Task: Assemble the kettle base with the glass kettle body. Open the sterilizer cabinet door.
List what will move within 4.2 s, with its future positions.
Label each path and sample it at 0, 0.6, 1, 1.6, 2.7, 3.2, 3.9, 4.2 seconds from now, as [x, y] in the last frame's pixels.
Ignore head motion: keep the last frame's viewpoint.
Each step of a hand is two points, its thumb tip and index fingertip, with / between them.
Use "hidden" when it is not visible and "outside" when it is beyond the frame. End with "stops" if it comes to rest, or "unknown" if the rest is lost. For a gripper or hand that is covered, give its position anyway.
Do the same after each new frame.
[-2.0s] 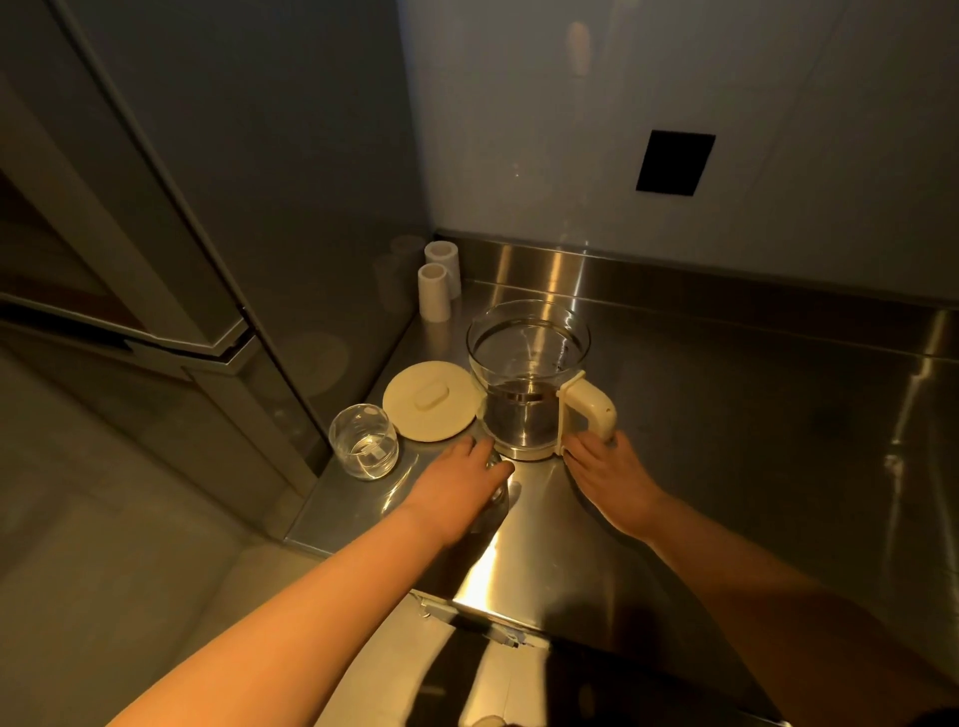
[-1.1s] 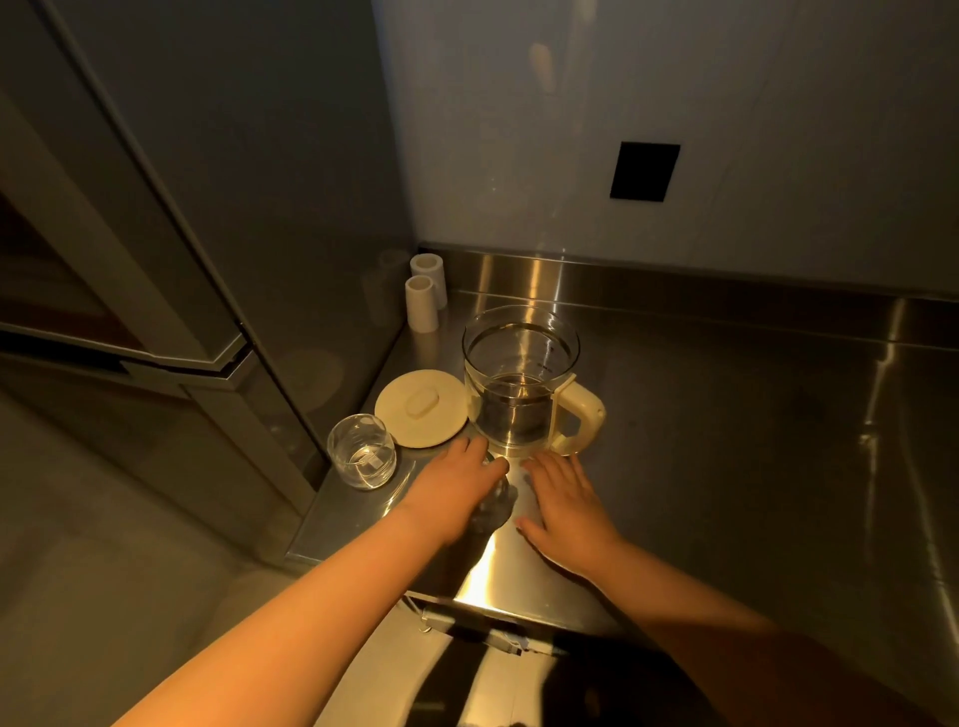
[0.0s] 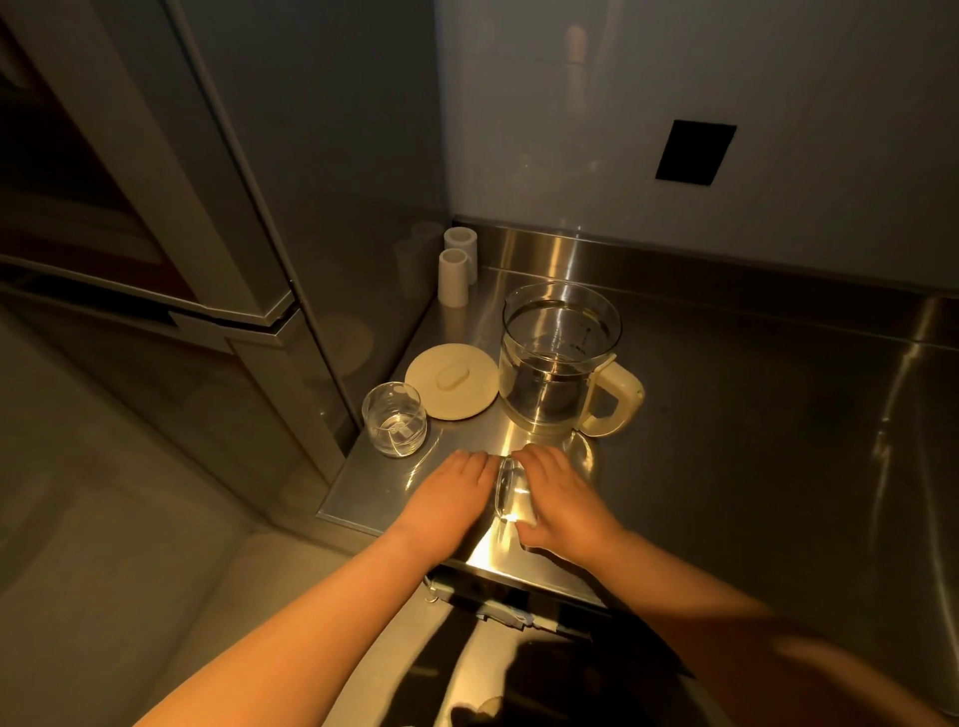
clear drinking glass: [512, 492] [528, 487] [548, 474] [542, 461] [531, 471] stops
steel-framed glass sterilizer cabinet door: [187, 412] [187, 412] [187, 412] [187, 412] [187, 412] [187, 412] [187, 412] [150, 415]
left hand: [475, 493]/[500, 445] [520, 501]/[542, 438] [549, 494]/[547, 417] [531, 483]/[534, 410] [129, 468]/[103, 394] outside [25, 321]/[27, 263] [21, 322]/[31, 270]
right hand: [513, 517]/[510, 447] [526, 522]/[539, 445] [530, 507]/[544, 422] [523, 484]/[539, 410] [155, 457]/[142, 391] outside/[4, 331] [46, 345]/[55, 297] [44, 340]/[57, 292]

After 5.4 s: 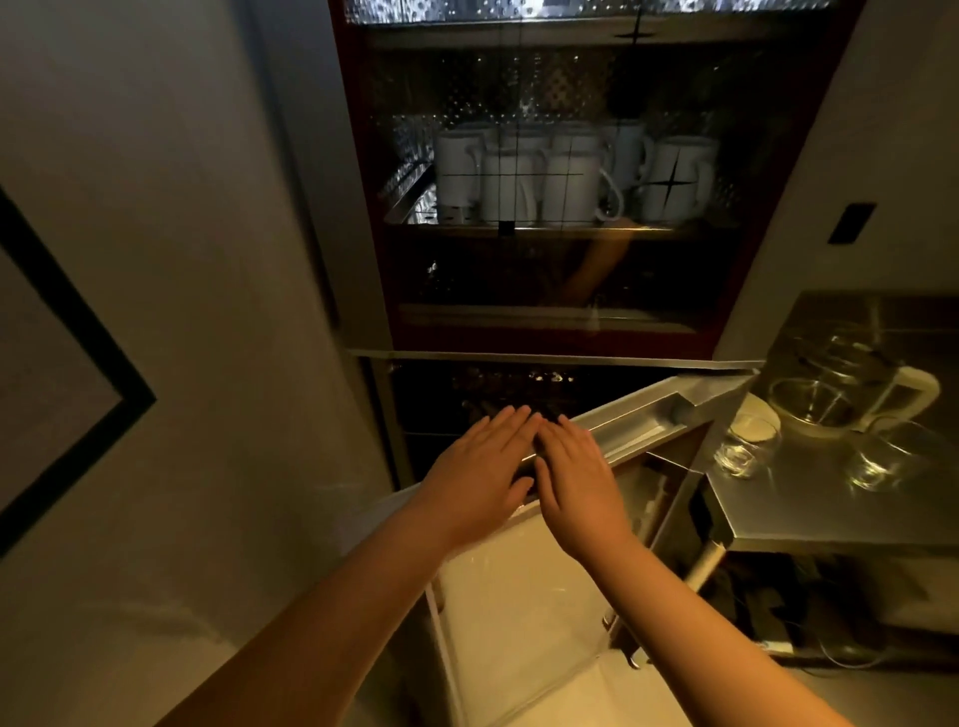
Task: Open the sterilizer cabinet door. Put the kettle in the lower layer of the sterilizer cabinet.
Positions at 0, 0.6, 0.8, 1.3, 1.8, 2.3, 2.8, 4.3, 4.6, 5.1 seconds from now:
round cream kettle lid: [754, 418] [754, 418] [754, 418] [754, 418] [754, 418] [754, 418] [754, 418] [741, 402] [734, 410] [733, 412]
steel-framed glass sterilizer cabinet door: [547, 562] [574, 597] [620, 605] [736, 678] [832, 710] [790, 618] [792, 549] stops
left hand: [536, 468]/[539, 405] [623, 533]/[636, 442] [653, 568]/[670, 466] [782, 638]/[789, 516] [905, 656]/[904, 543] [843, 506]/[881, 474] [868, 448]/[896, 410] [781, 413]/[766, 386] [758, 425]/[742, 401] [748, 421]/[744, 397]
right hand: [533, 457]/[532, 420] [592, 507]/[586, 488] [629, 537]/[631, 502] [755, 592]/[746, 569] [878, 610]/[851, 552] [814, 520]/[790, 488] [858, 458]/[887, 421] [893, 374]/[914, 353] [894, 379]/[899, 360] [898, 389]/[903, 368]

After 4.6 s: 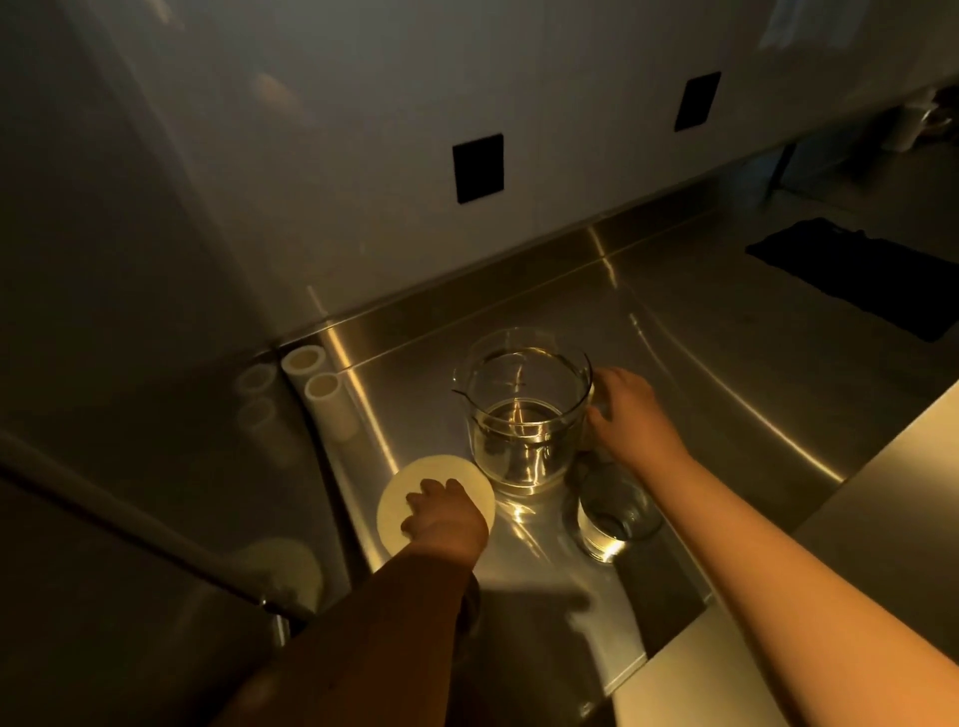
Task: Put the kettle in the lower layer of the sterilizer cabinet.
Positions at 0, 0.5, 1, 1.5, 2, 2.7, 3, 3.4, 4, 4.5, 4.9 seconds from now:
round cream kettle lid: [436, 508] [436, 510] [445, 510] [444, 495] [438, 485] [497, 432] [514, 450] [564, 572] outside outside outside
left hand: [468, 525]/[445, 482] [457, 518]/[446, 475] [467, 517]/[456, 471] [464, 507]/[456, 459] [465, 501]/[452, 448] [512, 454]/[510, 394] [522, 503]/[540, 418] [555, 694]/[626, 572] unknown
right hand: [589, 406]/[587, 369] [598, 414]/[595, 376] [605, 424]/[601, 376] [559, 418]/[546, 396] [552, 380]/[552, 344] [684, 308]/[676, 259] [815, 345]/[825, 278] unknown

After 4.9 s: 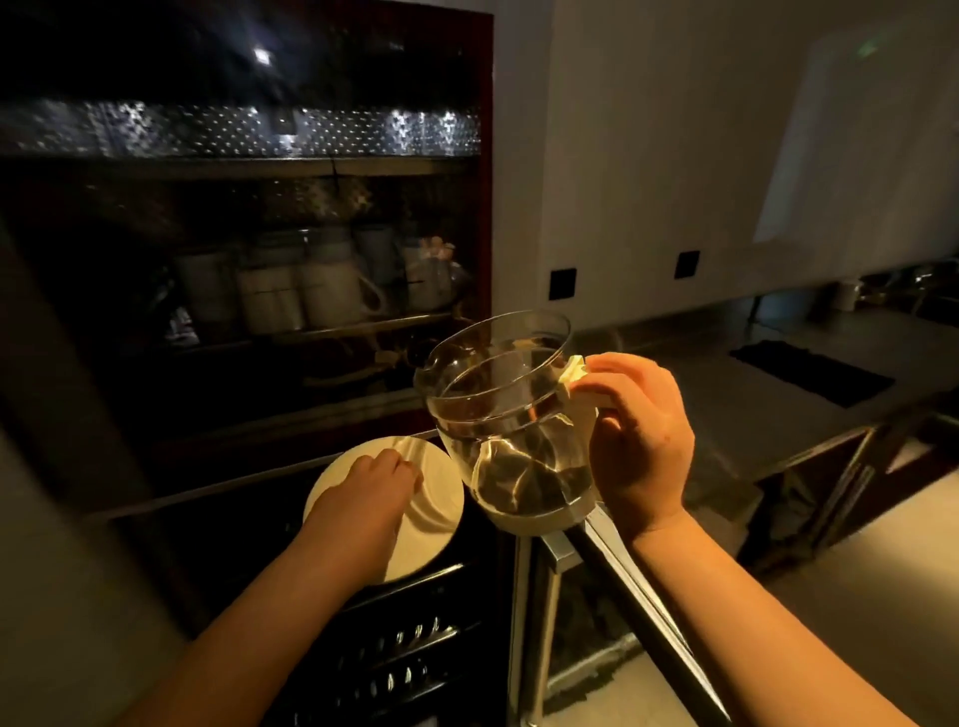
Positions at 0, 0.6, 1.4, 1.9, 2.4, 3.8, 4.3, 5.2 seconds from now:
round cream kettle lid: [385, 507] [331, 597] [335, 581] [321, 556] [318, 548] [308, 531] [310, 512] [310, 512]
left hand: [392, 507]/[423, 456] [329, 619]/[362, 555] [333, 614]/[357, 557] [323, 577]/[345, 534] [323, 575]/[341, 534] [340, 597]/[329, 547] [334, 574]/[323, 539] [422, 564]/[415, 505]
right hand: [571, 387]/[579, 373] [528, 511]/[521, 489] [511, 547]/[498, 522] [466, 542]/[455, 519] [456, 544]/[447, 523] [442, 551]/[432, 529] [438, 553]/[428, 535] [451, 560]/[433, 543]

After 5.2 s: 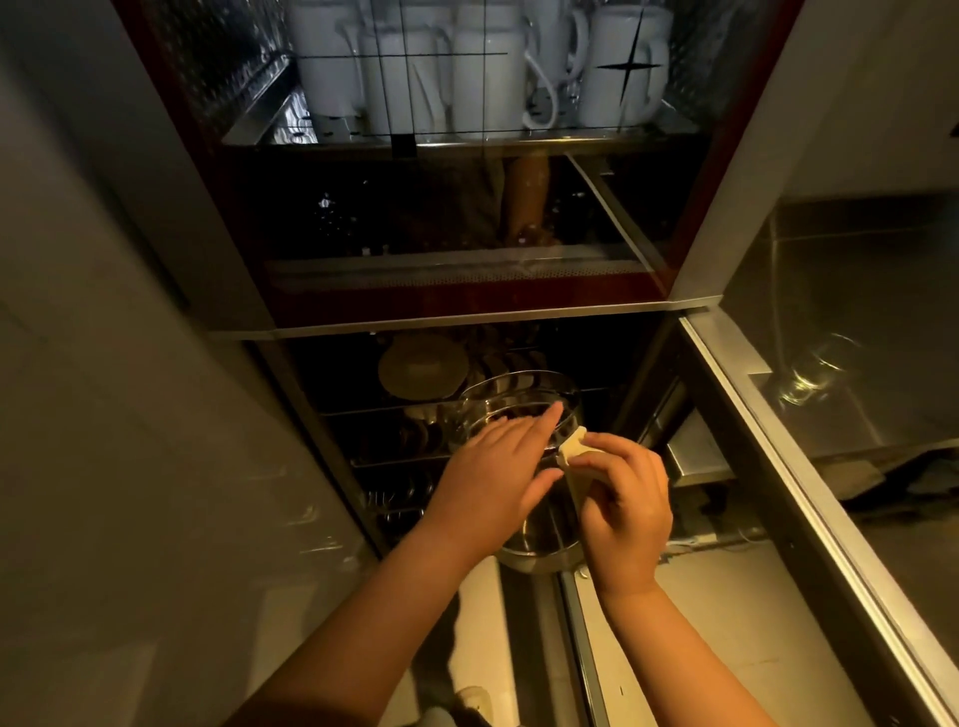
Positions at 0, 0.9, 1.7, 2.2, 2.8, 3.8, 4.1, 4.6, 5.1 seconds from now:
left hand: [559, 467]/[559, 399] [557, 500]/[605, 443] [551, 471]/[586, 418] [526, 472]/[564, 416] [541, 457]/[567, 410] [543, 484]/[563, 451] [538, 495]/[554, 464] [536, 514]/[557, 465] [513, 507]/[536, 468]
right hand: [591, 470]/[575, 448] [609, 477]/[617, 456] [575, 487]/[600, 444] [551, 469]/[567, 422] [574, 449]/[566, 414] [583, 417]/[597, 387] [602, 406]/[620, 391] [592, 425]/[585, 420] [598, 422]/[581, 425]

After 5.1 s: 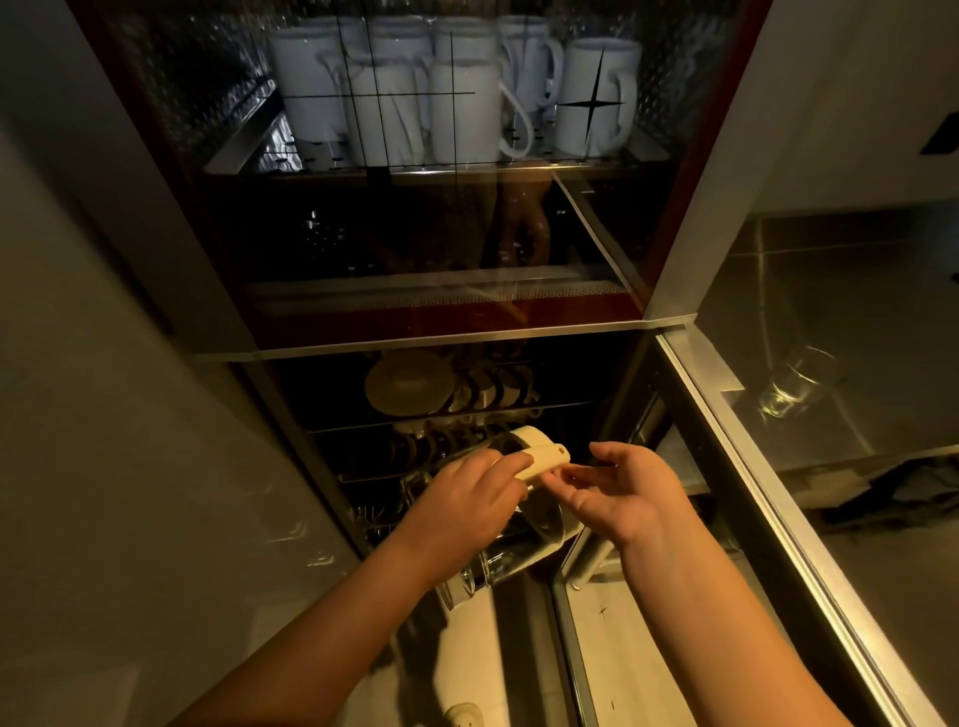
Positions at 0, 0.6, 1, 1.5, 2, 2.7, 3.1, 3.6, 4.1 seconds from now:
left hand: [495, 526]/[516, 488] [512, 506]/[515, 485] [526, 520]/[529, 512] [524, 553]/[533, 534] [502, 574]/[533, 537] [527, 462]/[544, 419] [545, 473]/[594, 431] [522, 462]/[563, 398] [514, 441]/[551, 382]
right hand: [575, 442]/[560, 444] [541, 423]/[526, 431] [521, 418]/[525, 428] [512, 441]/[547, 399] [524, 438]/[538, 396] [538, 465]/[569, 421] [563, 476]/[599, 439] [538, 440]/[568, 408] [527, 417]/[553, 389]

